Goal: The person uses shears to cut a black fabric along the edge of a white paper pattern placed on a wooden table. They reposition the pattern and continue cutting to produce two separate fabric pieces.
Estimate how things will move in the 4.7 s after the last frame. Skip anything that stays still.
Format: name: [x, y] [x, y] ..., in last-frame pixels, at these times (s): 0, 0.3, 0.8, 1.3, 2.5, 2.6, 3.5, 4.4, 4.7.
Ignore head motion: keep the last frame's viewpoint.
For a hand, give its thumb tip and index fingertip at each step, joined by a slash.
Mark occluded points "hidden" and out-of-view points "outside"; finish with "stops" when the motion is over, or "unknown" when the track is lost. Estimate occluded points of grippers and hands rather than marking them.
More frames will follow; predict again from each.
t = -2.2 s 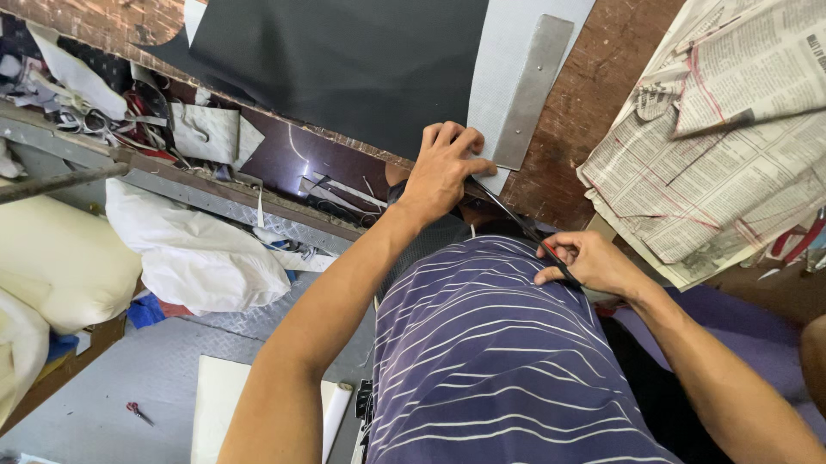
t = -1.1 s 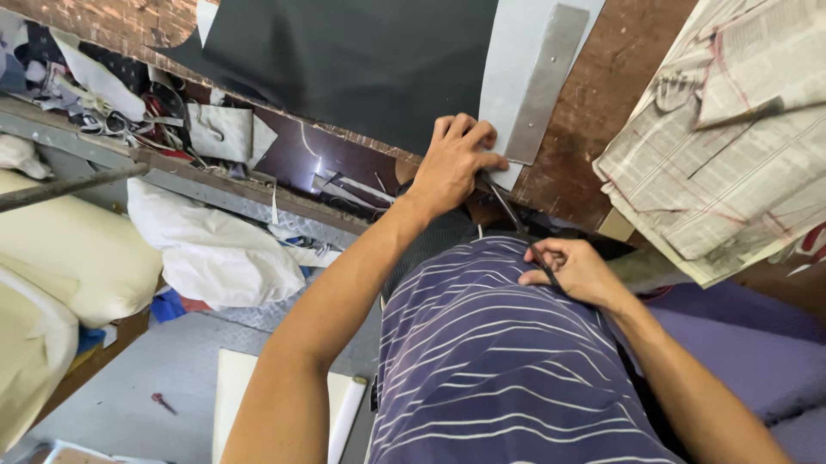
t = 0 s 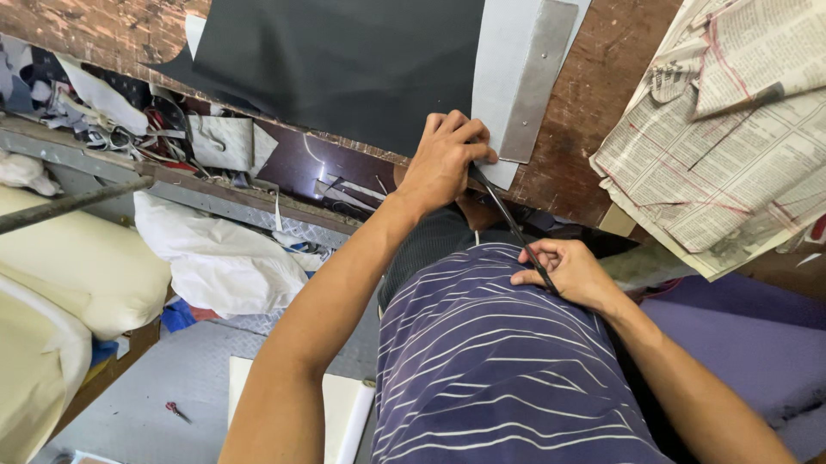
shears with red and black handles: [512, 226] [517, 227] [533, 218] [580, 230] [442, 132] [437, 143] [423, 132] [478, 139] [526, 168]
left hand: [466, 163]/[492, 161] [468, 162]/[493, 160] [358, 268]/[356, 251] [496, 241]/[495, 232] [450, 126]/[455, 128] [445, 139]/[450, 141] [427, 119]/[432, 124] [485, 132]/[479, 122] [505, 148]/[490, 138]
right hand: [514, 280]/[522, 267] [515, 279]/[523, 265] [541, 275]/[553, 260] [578, 292]/[607, 246] [597, 277]/[599, 289] [578, 261]/[581, 271] [585, 264]/[583, 264] [504, 201]/[506, 159] [536, 229]/[523, 194]

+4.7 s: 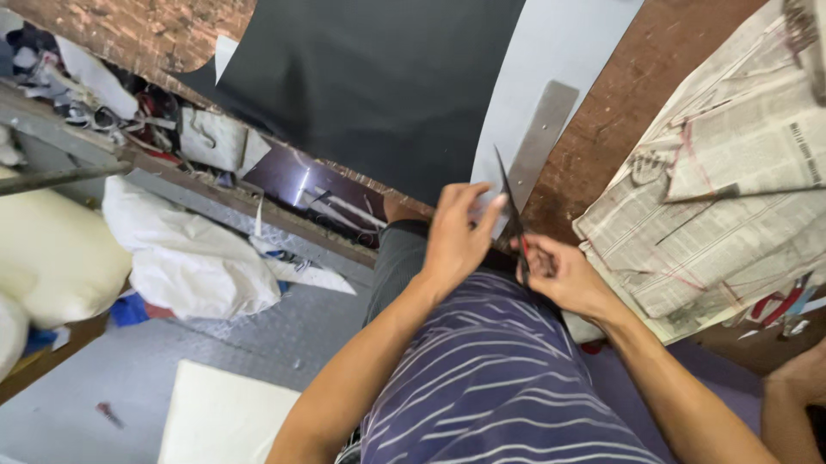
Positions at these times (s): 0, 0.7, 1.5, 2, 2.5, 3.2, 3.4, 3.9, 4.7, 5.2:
shears with red and black handles: [515, 220] [515, 272] [506, 273] [497, 283] [491, 283] [471, 288] [468, 281] [459, 277] [462, 239] [464, 219]
left hand: [499, 203]/[487, 191] [468, 225]/[466, 207] [459, 229]/[478, 205] [456, 215]/[475, 208] [454, 203]/[475, 209] [462, 196]/[479, 211] [463, 190]/[487, 193] [468, 189]/[485, 193] [485, 243]/[487, 204] [487, 238]/[487, 211]
right hand: [518, 278]/[509, 244] [537, 340]/[532, 317] [518, 331]/[511, 310] [489, 332]/[494, 312] [480, 329]/[485, 311] [451, 323]/[460, 310] [447, 317]/[456, 301] [435, 305]/[445, 292] [435, 296]/[444, 290] [448, 278]/[452, 264]

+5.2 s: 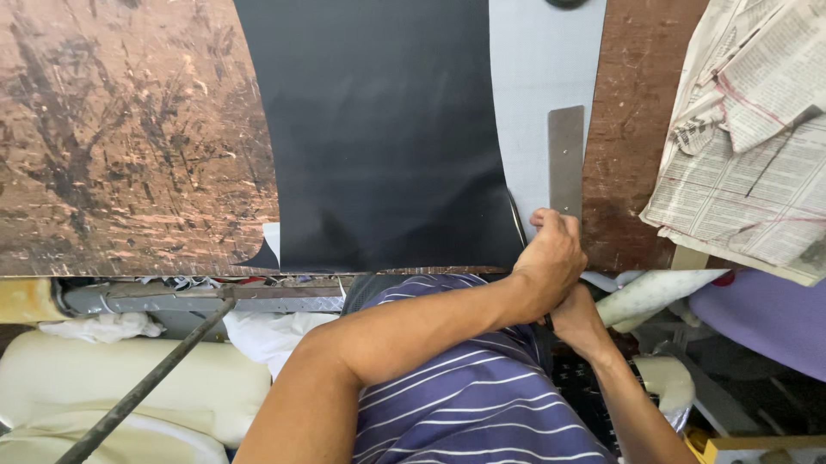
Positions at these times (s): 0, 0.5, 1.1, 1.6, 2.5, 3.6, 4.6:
shears with red and black handles: [525, 245] [522, 235] [520, 218] [513, 206] [504, 157] [498, 80] outside
left hand: [558, 269]/[546, 242] [564, 260]/[556, 243] [576, 241]/[574, 233] [471, 133]/[456, 92] [478, 167]/[461, 124] [466, 164]/[462, 127] [466, 167]/[464, 134]
right hand: [537, 307]/[534, 292] [529, 285]/[531, 262] [517, 271]/[524, 252] [493, 258]/[500, 242] [481, 211]/[489, 195] [474, 126]/[481, 121] [466, 7]/[474, 17]

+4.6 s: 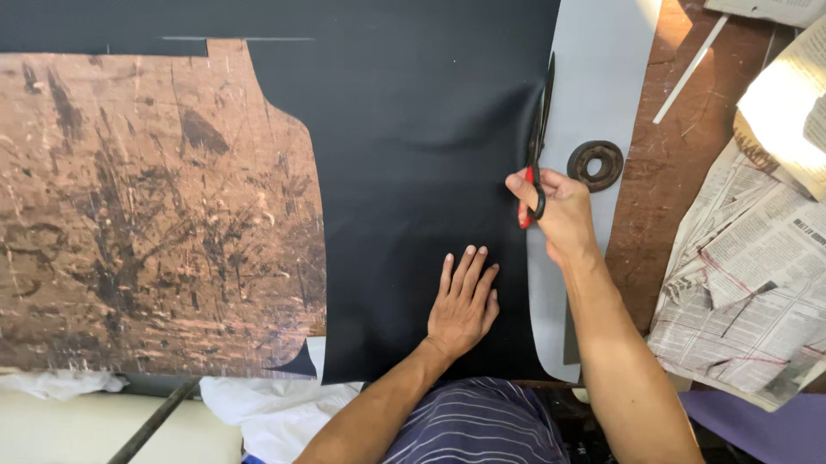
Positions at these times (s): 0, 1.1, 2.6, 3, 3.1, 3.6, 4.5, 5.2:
shears with red and black handles: [537, 142] [535, 109] [514, 54] [504, 27] [502, 22] [504, 3] [535, 23] [565, 28]
left hand: [493, 293]/[493, 266] [621, 79]/[606, 27] [603, 89]/[594, 42] [602, 100]/[595, 49] [602, 104]/[593, 53] [601, 107]/[593, 52] [612, 63]/[603, 18] [663, 20]/outside
right hand: [510, 181]/[513, 184] [509, 157]/[521, 156] [476, 64]/[476, 85] [466, 24]/[460, 55] [466, 14]/[458, 46] outside/[459, 15] [495, 24]/[489, 46] [522, 44]/[521, 79]

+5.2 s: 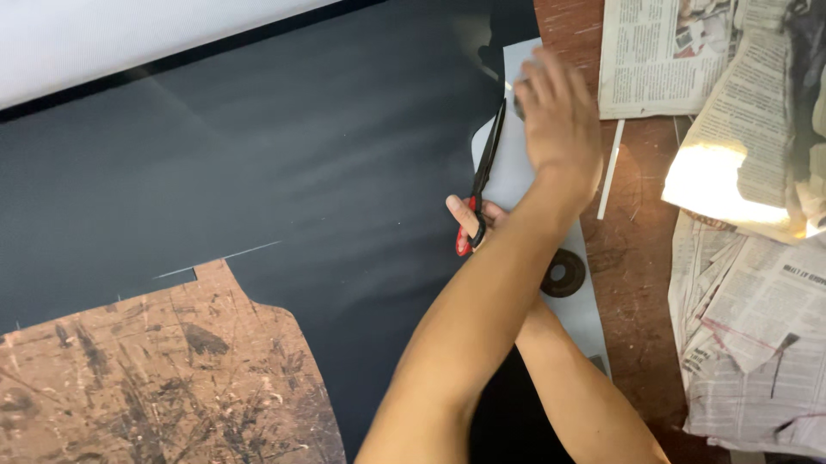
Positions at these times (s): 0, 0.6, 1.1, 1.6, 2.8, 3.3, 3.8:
shears with red and black handles: [481, 178] [504, 161] [512, 154] [512, 140] [700, 62] [610, 7] [588, 28]
left hand: [570, 134]/[552, 78] [567, 119]/[550, 73] [566, 121]/[549, 67] [567, 124]/[550, 71] [572, 105]/[529, 73] [555, 109]/[537, 75] [551, 112]/[528, 83]
right hand: [449, 202]/[460, 223] [478, 197]/[505, 229] [490, 191]/[512, 205] [489, 174]/[512, 192] [745, 126]/[746, 104] [668, 41]/[652, 15] [653, 48]/[627, 32]

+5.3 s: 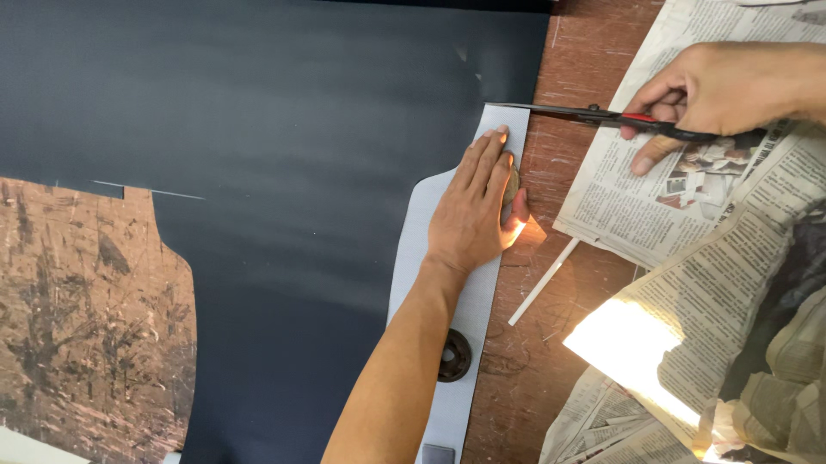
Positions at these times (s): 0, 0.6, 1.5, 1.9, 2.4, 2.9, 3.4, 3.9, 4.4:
shears with red and black handles: [595, 116] [598, 112] [640, 114] stops
white paper pattern: [470, 303] [470, 303] [470, 303] [470, 303] [470, 303] [470, 303] [456, 326] [460, 321] outside
flat rectangular metal plate: [439, 455] [439, 455] [439, 455] [439, 455] outside [538, 440] [533, 463] hidden hidden
dark ring bearing weight: [450, 356] [450, 356] [450, 356] [443, 355] [536, 353] [536, 353] [536, 353] [536, 353] hidden
round brass disc weight: [505, 182] [505, 182] [510, 319] outside [560, 440] [560, 440] [560, 440] [560, 440] hidden
large black fabric sheet: [294, 235] [294, 235] [294, 235] [294, 235] [294, 235] [294, 235] [260, 333] [98, 434] [98, 434]
small black and white fabric scrap: hidden hidden [177, 459] [177, 459] [177, 459] [177, 459] outside hidden hidden
left hand: [519, 190]/[508, 153] [518, 192]/[505, 153] [525, 334]/[528, 313] outside outside outside outside outside outside
right hand: [647, 172]/[649, 139] [646, 179]/[648, 133] [547, 277]/[547, 262] [432, 374]/[423, 341] [419, 463]/[412, 433] outside/[501, 426] [445, 458]/[467, 423] [472, 449]/[464, 432] outside

